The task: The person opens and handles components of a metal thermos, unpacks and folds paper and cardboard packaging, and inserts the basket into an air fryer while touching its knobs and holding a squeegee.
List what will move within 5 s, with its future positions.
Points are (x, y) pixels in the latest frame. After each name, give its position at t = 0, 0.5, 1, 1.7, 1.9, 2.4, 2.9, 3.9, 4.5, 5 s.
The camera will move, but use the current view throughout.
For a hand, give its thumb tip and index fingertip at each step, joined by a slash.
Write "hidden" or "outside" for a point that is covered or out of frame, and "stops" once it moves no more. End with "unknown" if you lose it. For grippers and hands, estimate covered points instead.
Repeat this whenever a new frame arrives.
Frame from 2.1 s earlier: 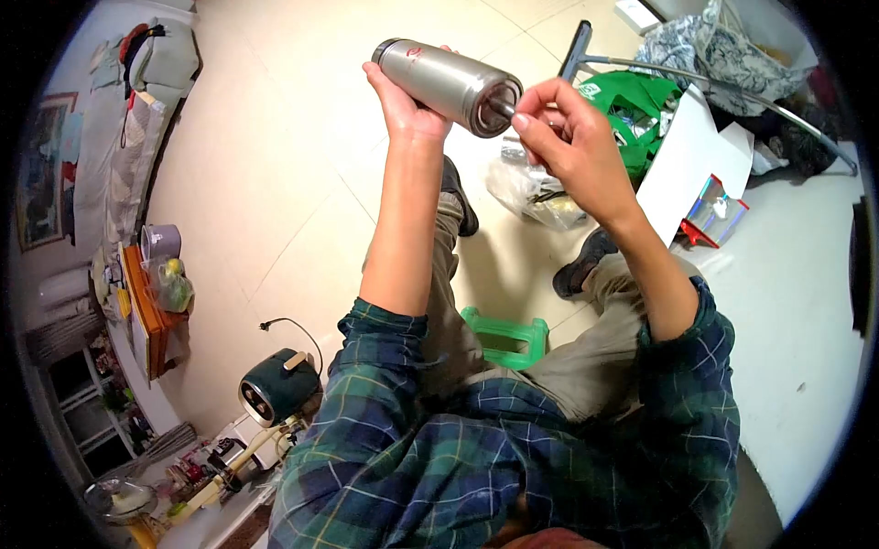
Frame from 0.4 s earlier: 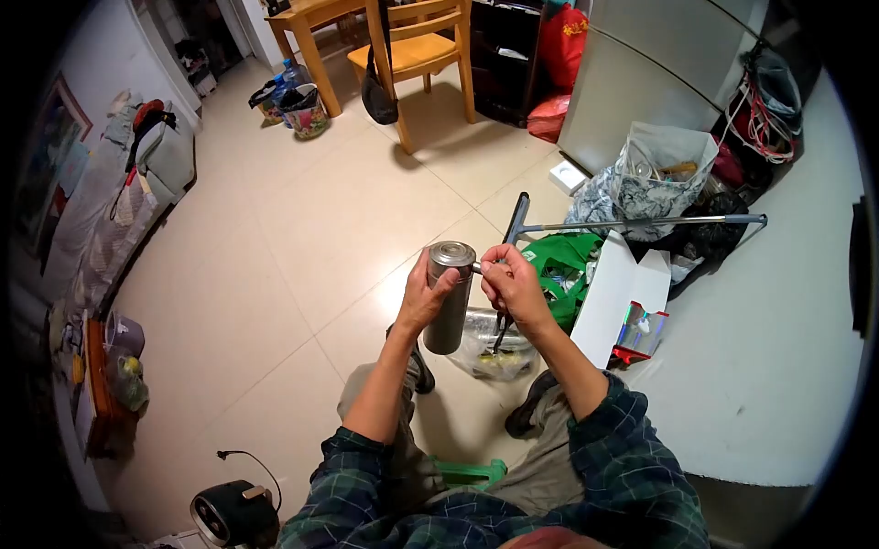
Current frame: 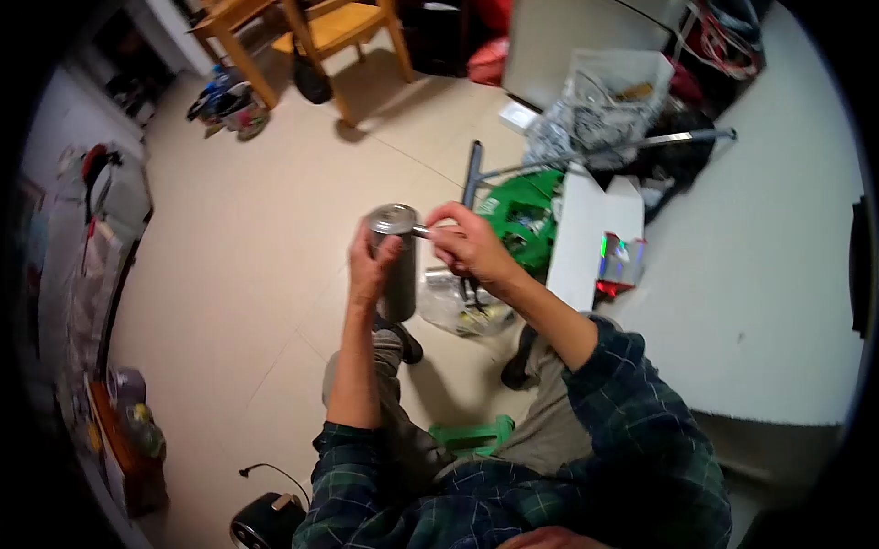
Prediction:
steel thermos with red logo: (396, 264) (390, 251) (365, 251) (394, 279) (376, 270) (391, 265) (394, 267) (355, 267) (397, 272) (407, 280)
small metal tool with black lanyard: (429, 233) (422, 265) (456, 234) (431, 287) (433, 273) (427, 261) (419, 253) (426, 257) (431, 235) (437, 234)
left hand: (400, 234)/(389, 213) (355, 220)/(370, 214) (296, 226)/(344, 214) (332, 229)/(398, 221) (308, 229)/(368, 211) (384, 223)/(374, 212) (383, 224)/(371, 216) (292, 229)/(350, 204) (356, 218)/(393, 206) (391, 234)/(411, 215)
right hand: (431, 233)/(430, 230) (422, 266)/(423, 255) (457, 225)/(448, 224) (423, 273)/(429, 277) (435, 258)/(436, 265) (426, 261)/(431, 255) (421, 255)/(425, 250) (427, 257)/(425, 249) (434, 238)/(437, 229) (437, 237)/(440, 229)

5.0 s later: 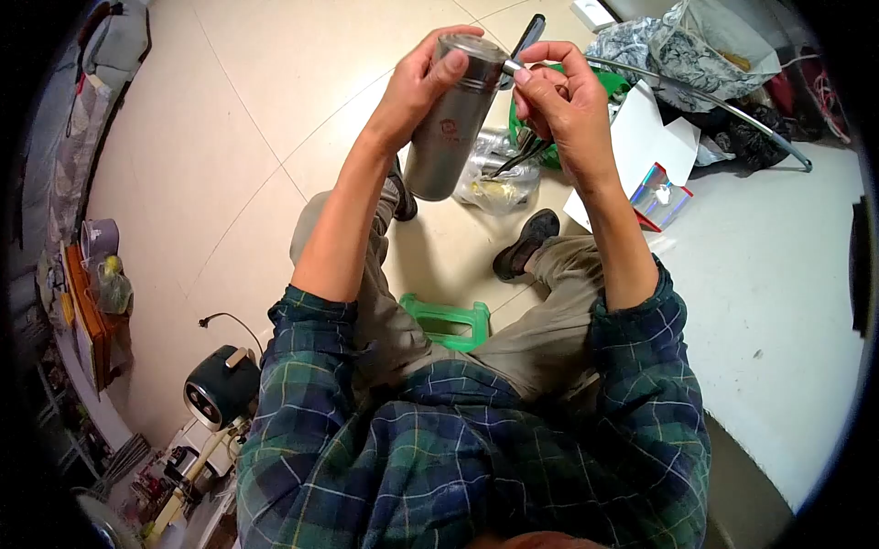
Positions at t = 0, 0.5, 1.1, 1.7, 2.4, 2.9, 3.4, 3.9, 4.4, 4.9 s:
steel thermos with red logo: (452, 119) (428, 101) (429, 94) (427, 115) (327, 162) (352, 160) (536, 241) (585, 161) (552, 187) (509, 217)
small metal tool with black lanyard: (518, 71) (459, 142) (567, 472) outside hidden hidden hidden hidden hidden hidden
clear plastic bag of metal flasks: (497, 174) (497, 174) (497, 174) (497, 174) (497, 174) (497, 174) (497, 174) (487, 178) (490, 188) (476, 200)
left hand: (455, 47)/(479, 41) (382, 22)/(433, 32) (403, 10)/(459, 21) (413, 45)/(445, 55) (254, 109)/(303, 107) (278, 105)/(341, 100) (548, 176)/(554, 151) (486, 197)/(492, 189) (455, 169)/(452, 171) (434, 201)/(444, 205)
right hand: (519, 75)/(522, 67) (463, 146)/(466, 140) (590, 475)/(539, 481) unknown

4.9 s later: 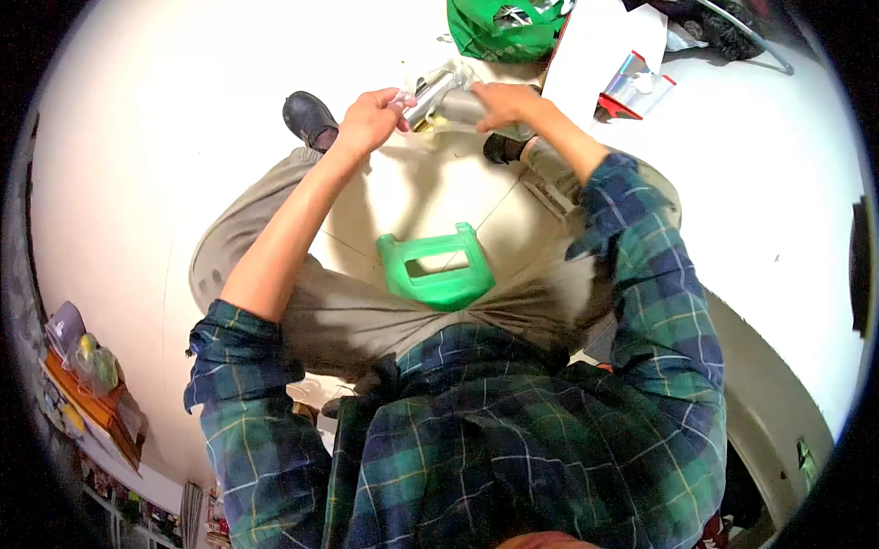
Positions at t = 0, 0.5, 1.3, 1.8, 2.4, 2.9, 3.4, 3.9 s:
clear plastic bag of metal flasks: (439, 100) (432, 84) (436, 98) (420, 97) (406, 92) (400, 83) (392, 112) (392, 112)
red and white cardboard packaging: (611, 62) (611, 62) (611, 62) (611, 62) (611, 62) (609, 58) (634, 92) (646, 183)
left hand: (400, 110)/(410, 111) (394, 107)/(388, 110) (389, 85)/(401, 70) (367, 60)/(377, 51) (369, 63)/(365, 66) (346, 58)/(345, 38) outside (459, 9)/outside
right hand: (481, 133)/(481, 95) (387, 129)/(382, 118) (500, 70)/(490, 76) (489, 102)/(491, 109) (482, 134)/(482, 114) (640, 89)/(649, 75) unknown

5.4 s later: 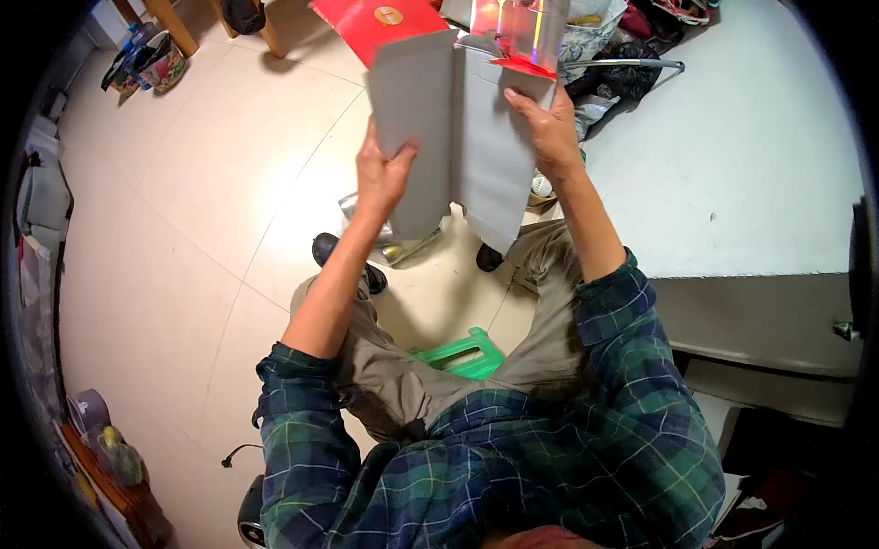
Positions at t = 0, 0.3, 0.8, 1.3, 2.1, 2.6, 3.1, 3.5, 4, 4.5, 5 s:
clear plastic bag of metal flasks: (391, 240) (391, 240) (391, 240) (391, 240) (391, 240) (391, 240) (391, 240) (391, 240) (415, 212) (412, 233) (400, 245)
red and white cardboard packaging: (456, 124) (445, 143) (465, 206) (456, 188) (422, 235) (488, 228) (491, 248) (522, 159) (551, 183) (487, 233) (442, 206)
left hand: (423, 149)/(404, 119) (461, 183)/(422, 116) (436, 135)/(406, 123) (421, 133)/(413, 125) (336, 163)/(347, 159) (372, 221)/(372, 167) (398, 270)/(408, 217) (372, 208)/(355, 183) (416, 212)/(417, 206) (361, 220)/(364, 204) (356, 240)/(359, 220)
right hand: (503, 96)/(508, 68) (434, 116)/(457, 58) (488, 127)/(486, 98) (489, 237)/(493, 198) (487, 240)/(452, 217) (521, 234)/(502, 203) (499, 259)/(468, 187) (531, 115)/(536, 91) (546, 112)/(539, 82) (461, 214)/(444, 187) (428, 201)/(407, 194)

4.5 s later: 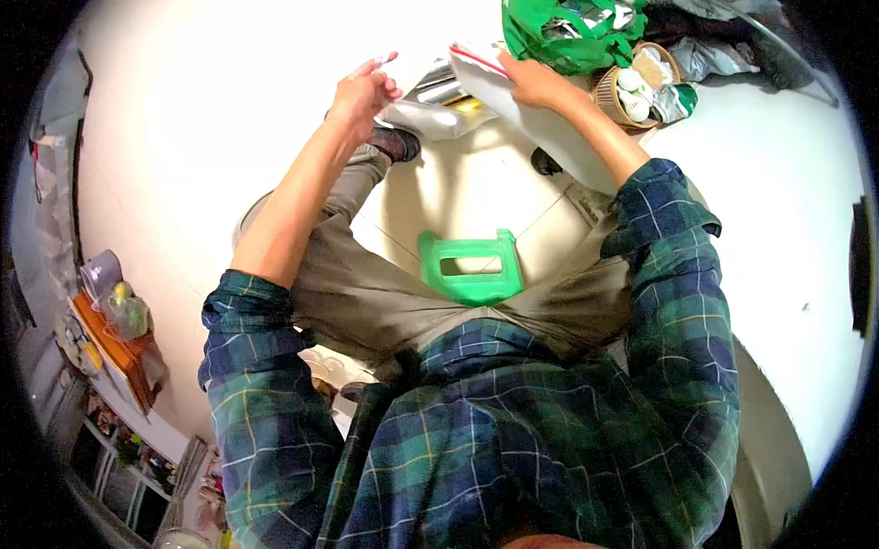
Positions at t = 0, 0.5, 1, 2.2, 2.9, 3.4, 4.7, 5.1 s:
clear plastic bag of metal flasks: (439, 99) (431, 114) (418, 122) (408, 114) (412, 83) (417, 84) (475, 106) (514, 123)
red and white cardboard packaging: (536, 121) (500, 81) (473, 96) (461, 95) (421, 63) (391, 65) (458, 101) (502, 122)
left hand: (382, 76)/(392, 59) (375, 98)/(384, 76) (381, 103)/(390, 80) (374, 94)/(370, 78) (411, 102)/(383, 57) (386, 87)/(373, 43) (491, 127)/(491, 110) (507, 103)/(510, 97)
right hand: (511, 91)/(498, 56) (474, 68)/(452, 55) (468, 75)/(458, 70) (529, 111)/(530, 122) (402, 86)/(427, 53) (452, 99)/(466, 87) (507, 105)/(512, 116) (530, 89)/(529, 95)

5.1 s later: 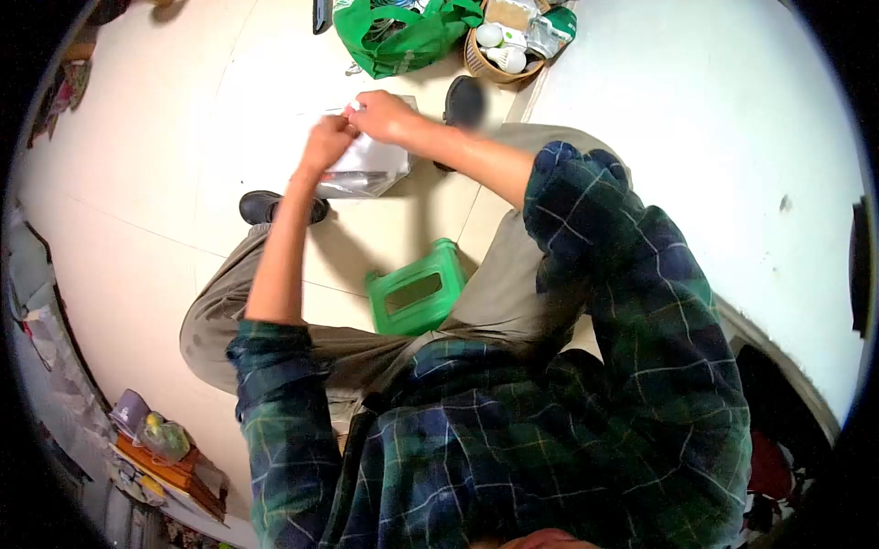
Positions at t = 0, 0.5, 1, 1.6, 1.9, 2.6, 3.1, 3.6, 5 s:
clear plastic bag of metal flasks: (360, 154) (339, 147) (368, 147) (360, 175) (354, 173) (349, 150) (356, 155) (337, 157) (373, 176)
red and white cardboard packaging: (350, 158) (335, 153) (361, 158) (350, 187) (350, 184) (336, 164) (346, 163) (326, 162) (364, 165)
left hand: (350, 137)/(354, 128) (291, 150)/(303, 124) (336, 160)/(348, 121) (359, 178)/(363, 158) (340, 154)/(337, 155) (367, 158)/(378, 155) (330, 164)/(328, 177) (353, 163)/(350, 141) (139, 212)/(142, 173)
right hand: (350, 119)/(359, 121) (344, 113)/(341, 119) (344, 157)/(332, 156) (365, 189)/(379, 185) (352, 169)/(357, 161) (379, 166)/(390, 160) (399, 133)/(402, 140) (368, 155)/(354, 149) (372, 132)/(377, 130)

